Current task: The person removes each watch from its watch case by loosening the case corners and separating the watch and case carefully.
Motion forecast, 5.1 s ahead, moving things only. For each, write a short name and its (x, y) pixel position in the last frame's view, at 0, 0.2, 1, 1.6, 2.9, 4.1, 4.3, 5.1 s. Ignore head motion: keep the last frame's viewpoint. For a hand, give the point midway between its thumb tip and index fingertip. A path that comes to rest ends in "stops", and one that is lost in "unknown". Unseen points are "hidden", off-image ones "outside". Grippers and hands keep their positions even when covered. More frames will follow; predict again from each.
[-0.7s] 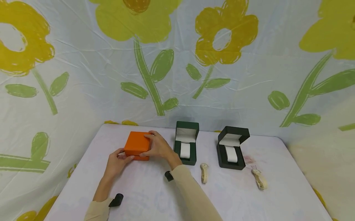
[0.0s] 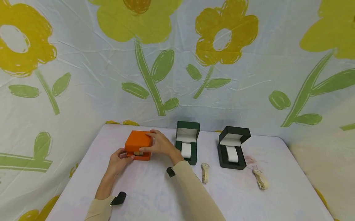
left hand: (136, 153) (136, 153) (137, 153) (137, 152) (136, 151) (137, 144) (138, 143) (141, 144)
right hand: (148, 141) (149, 139) (152, 126) (154, 124) (156, 126) (152, 139) (150, 141) (148, 146)

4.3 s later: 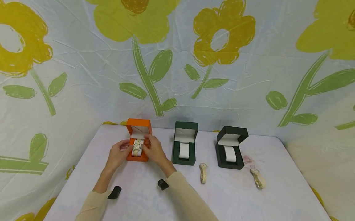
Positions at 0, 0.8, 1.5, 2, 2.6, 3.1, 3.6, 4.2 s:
right hand: (148, 141) (146, 147) stops

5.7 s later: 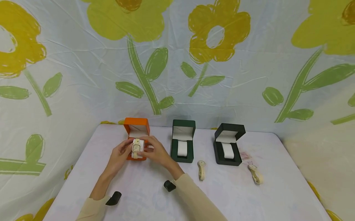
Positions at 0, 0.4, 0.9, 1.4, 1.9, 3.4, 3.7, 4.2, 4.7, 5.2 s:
square-faced gold watch with cream strap: (136, 148) (139, 150) (142, 153) (147, 155) (151, 157) (157, 159) stops
white watch cushion: (138, 146) (141, 149) (144, 151) (148, 153) (153, 155) (158, 162) (155, 162) (153, 162) (152, 162) (150, 161)
left hand: (139, 142) (142, 144) (146, 147) (150, 150) (154, 153) (158, 157) (157, 157) (155, 158) stops
right hand: (144, 147) (146, 148) (150, 151) (155, 153) (159, 155) (157, 162) stops

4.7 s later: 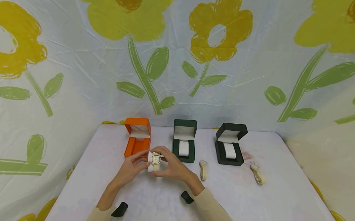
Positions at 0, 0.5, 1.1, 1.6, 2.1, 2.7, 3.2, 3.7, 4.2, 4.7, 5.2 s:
square-faced gold watch with cream strap: (156, 160) (157, 159) (157, 159) (159, 156) (160, 158) (156, 162) (152, 167) (151, 170) stops
white watch cushion: (153, 162) (152, 161) (151, 161) (150, 159) (147, 158) (143, 154) (141, 151) (140, 149) (138, 148) stops
left hand: (156, 158) (154, 157) (154, 157) (152, 155) (148, 155) (144, 151) (142, 148) (141, 146) (140, 145) stops
right hand: (157, 163) (157, 161) (158, 159) (161, 155) (162, 155) (158, 158) (154, 163) (154, 166) (154, 165) (153, 158) (147, 147)

